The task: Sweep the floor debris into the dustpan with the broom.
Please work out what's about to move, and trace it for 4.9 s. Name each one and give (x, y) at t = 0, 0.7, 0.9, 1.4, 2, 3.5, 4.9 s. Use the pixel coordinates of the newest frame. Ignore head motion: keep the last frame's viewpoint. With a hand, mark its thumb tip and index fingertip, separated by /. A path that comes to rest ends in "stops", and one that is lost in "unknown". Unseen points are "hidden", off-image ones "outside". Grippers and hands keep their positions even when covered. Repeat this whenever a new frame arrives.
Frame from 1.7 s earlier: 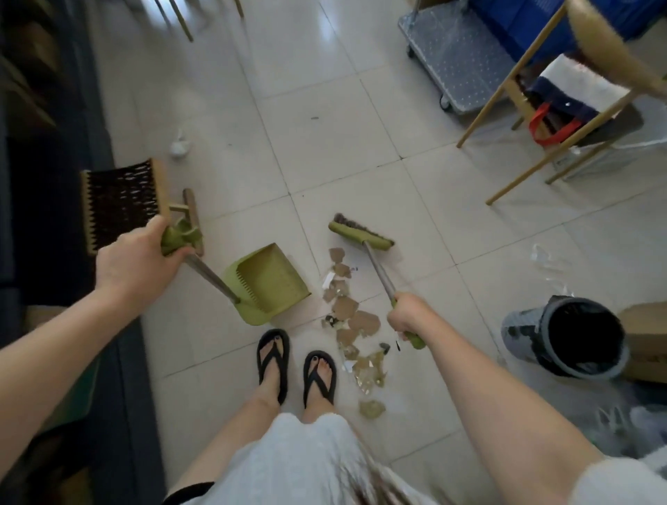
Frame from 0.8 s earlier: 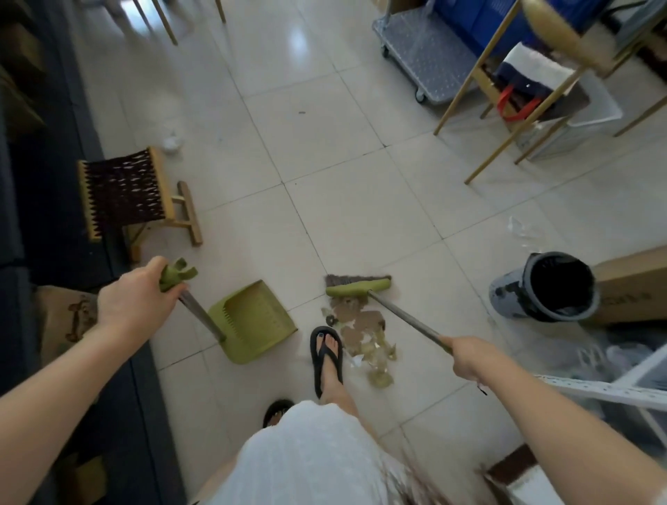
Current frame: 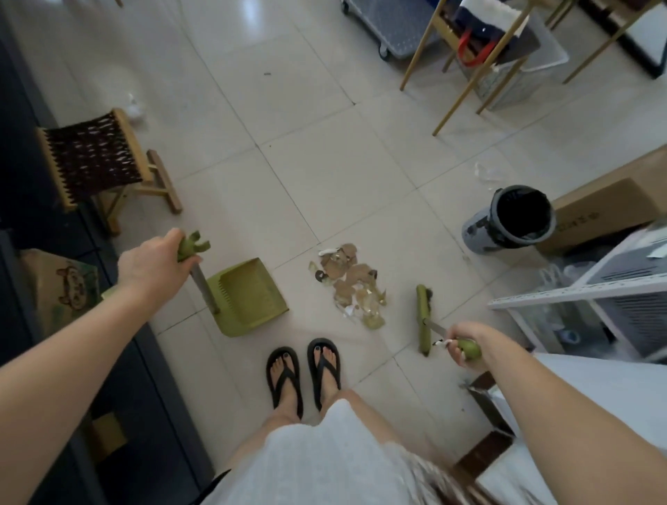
green broom with metal handle: (435, 327) (376, 276) (370, 267) (396, 231) (394, 212) (403, 281) (361, 249)
green long-handled dustpan: (244, 298) (281, 294) (290, 287) (275, 288) (332, 316) (362, 319) (348, 342)
pile of cardboard and paper scraps: (352, 283) (341, 256) (330, 239) (326, 230) (351, 236) (355, 275) (345, 289)
left hand: (199, 254)/(179, 252) (241, 263)/(224, 262) (244, 257)/(227, 256) (225, 280)/(209, 280) (309, 341)/(295, 344) (346, 342)/(330, 345) (326, 396)/(311, 404)
right hand: (450, 350)/(452, 353) (388, 279)/(386, 277) (385, 276)/(384, 277) (419, 250)/(418, 252) (425, 225)/(418, 231) (445, 281)/(424, 284) (393, 249)/(385, 254)

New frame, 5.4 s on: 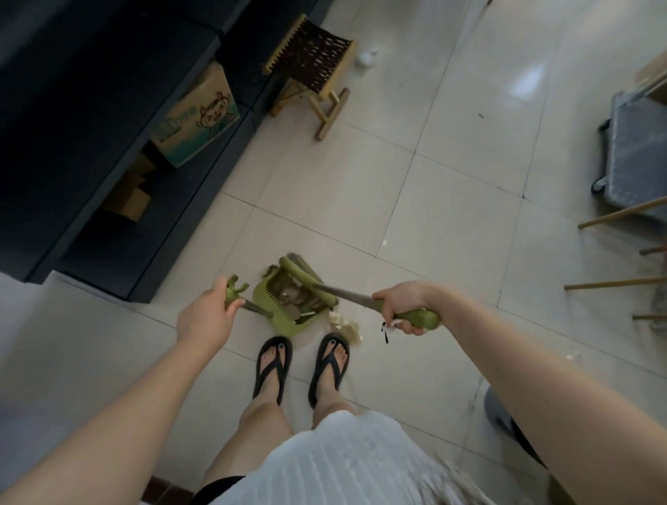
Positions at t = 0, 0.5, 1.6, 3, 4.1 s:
green broom with metal handle: (344, 295) (394, 276) (335, 357) (377, 282) (207, 398)
green long-handled dustpan: (286, 302) (274, 304) (219, 285) (154, 428) outside
pile of cardboard and paper scraps: (298, 299) (285, 300) (228, 285) (158, 427) outside
left hand: (240, 296)/(228, 282) (229, 298)/(215, 289) (161, 267)/(150, 258) (35, 467)/(6, 487) outside
right hand: (392, 318)/(374, 305) (446, 310)/(427, 281) (334, 378)/(329, 376) (394, 306)/(398, 305) (244, 429)/(245, 403)

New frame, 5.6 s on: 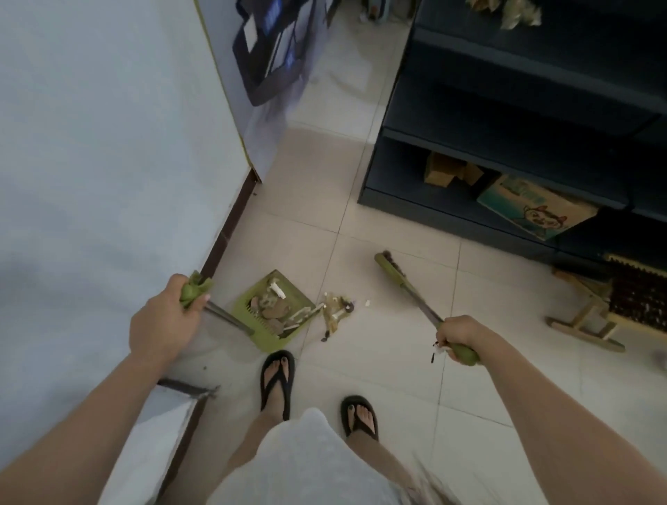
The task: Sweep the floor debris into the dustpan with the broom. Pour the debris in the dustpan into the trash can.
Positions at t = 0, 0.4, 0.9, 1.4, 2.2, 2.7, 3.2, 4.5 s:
green broom with metal handle: (420, 302) (431, 345) (407, 348) (375, 378) (357, 433) outside outside hidden
green long-handled dustpan: (269, 312) (282, 388) (308, 456) (304, 429) (297, 438) outside outside hidden
pile of cardboard and paper scraps: (277, 309) (292, 382) (312, 450) (313, 419) (304, 429) outside outside hidden
left hand: (205, 294)/(187, 296) (226, 405)/(208, 411) (252, 462)/(235, 452) (250, 454)/(234, 449) (250, 461)/(234, 460) outside outside unknown
right hand: (448, 345)/(445, 347) (457, 372)/(453, 377) (424, 381)/(421, 383) (406, 420)/(394, 397) (408, 466)/(386, 441) outside outside unknown

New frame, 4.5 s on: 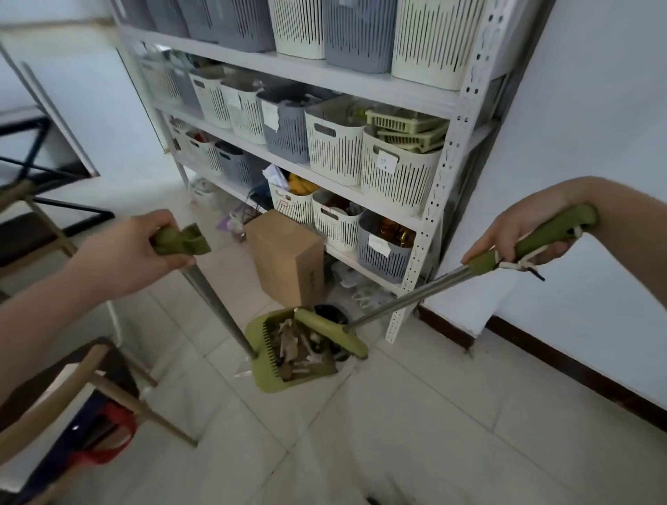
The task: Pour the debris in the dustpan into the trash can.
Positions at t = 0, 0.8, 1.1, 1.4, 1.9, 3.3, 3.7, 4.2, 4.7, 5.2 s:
green broom with metal handle: (412, 298) (383, 305) (391, 314) (403, 314) (423, 323) (467, 368) (485, 396) (568, 466) (534, 426) (514, 394)
green long-handled dustpan: (283, 350) (290, 331) (306, 327) (313, 310) (314, 315) (336, 330) (346, 340) (380, 365) (373, 364) (381, 346)
pile of cardboard and paper scraps: (298, 348) (301, 327) (314, 331) (326, 316) (337, 345) (347, 351) (356, 361) (385, 384) hidden hidden
left hand: (197, 259)/(175, 248) (295, 292)/(298, 283) (299, 316)/(304, 306) (277, 358)/(304, 341) (275, 374)/(307, 356) (299, 391)/(333, 390) (317, 420)/(353, 421) (347, 469)/(380, 461) (345, 452)/(380, 443) (366, 362)/(386, 351)
right hand: (516, 270)/(472, 274) (428, 299)/(420, 304) (433, 315)/(433, 318) (446, 315)/(449, 321) (471, 321)/(468, 326) (519, 359)/(529, 372) (534, 393)/(548, 409) (614, 463)/(646, 492) (576, 424)/(593, 436) (568, 388)/(578, 397)

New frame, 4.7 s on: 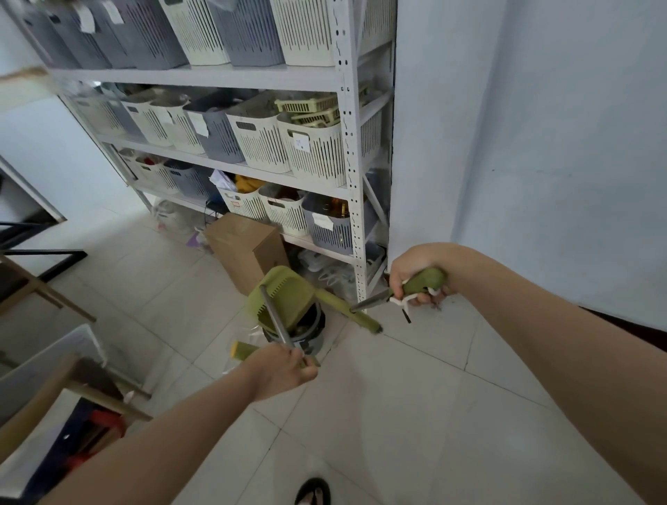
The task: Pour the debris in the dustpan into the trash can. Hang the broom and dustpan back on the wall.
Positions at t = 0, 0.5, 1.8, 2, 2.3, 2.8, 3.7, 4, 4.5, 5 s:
green broom with metal handle: (371, 301) (347, 278) (405, 254) (419, 271) (457, 302) (637, 228) outside (650, 55) outside outside
green long-handled dustpan: (279, 300) (267, 277) (357, 329) (365, 341) (379, 351) (528, 236) (592, 110) (590, 106) (612, 97) (615, 93)
left hand: (266, 374)/(290, 358) (255, 290)/(274, 281) (359, 204)/(353, 186) (395, 232)/(381, 198) (452, 244)/(439, 219) (572, 215)/(550, 196) (641, 57)/(624, 52) (642, 55)/(629, 48) (662, 39)/(643, 34) outside/(652, 29)
right hand: (402, 292)/(408, 295) (384, 264)/(390, 268) (438, 84)/(412, 170) (434, 137)/(440, 186) (485, 217)/(491, 221) (648, 168)/(664, 157) outside outside outside outside

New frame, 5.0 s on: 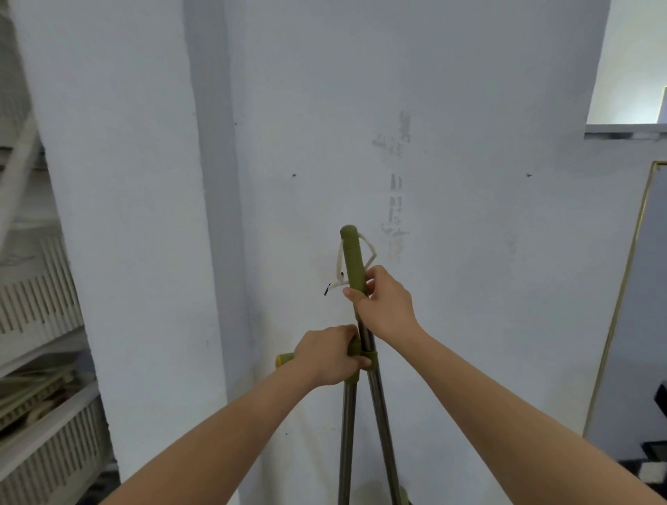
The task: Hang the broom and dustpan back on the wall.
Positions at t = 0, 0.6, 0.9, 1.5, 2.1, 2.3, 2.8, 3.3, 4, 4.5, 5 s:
green broom with metal handle: (374, 380) (360, 392) (348, 407) (340, 391) (329, 370) (323, 366) (317, 347) (305, 280) (296, 272) (296, 271) (298, 266)
green long-handled dustpan: (347, 432) (324, 450) (307, 467) (310, 438) (311, 411) (303, 406) (293, 383) (286, 330) (288, 298) (288, 294) (289, 289)
left hand: (370, 357)/(356, 348) (380, 358)/(341, 332) (363, 367)/(333, 322) (342, 377)/(321, 331) (334, 367)/(295, 362) (329, 360)/(292, 353) (322, 341)/(286, 330) (306, 303)/(276, 292) (284, 181)/(290, 181) (287, 176)/(288, 178) (287, 172)/(287, 173)
right hand: (347, 283)/(359, 281) (353, 270)/(365, 275) (343, 272)/(356, 274) (329, 283)/(342, 277) (324, 270)/(312, 258) (328, 247)/(315, 245) (323, 205)/(318, 196) (302, 142)/(308, 132) (286, 169)/(292, 160) (297, 172)/(298, 160) (305, 169)/(297, 165)

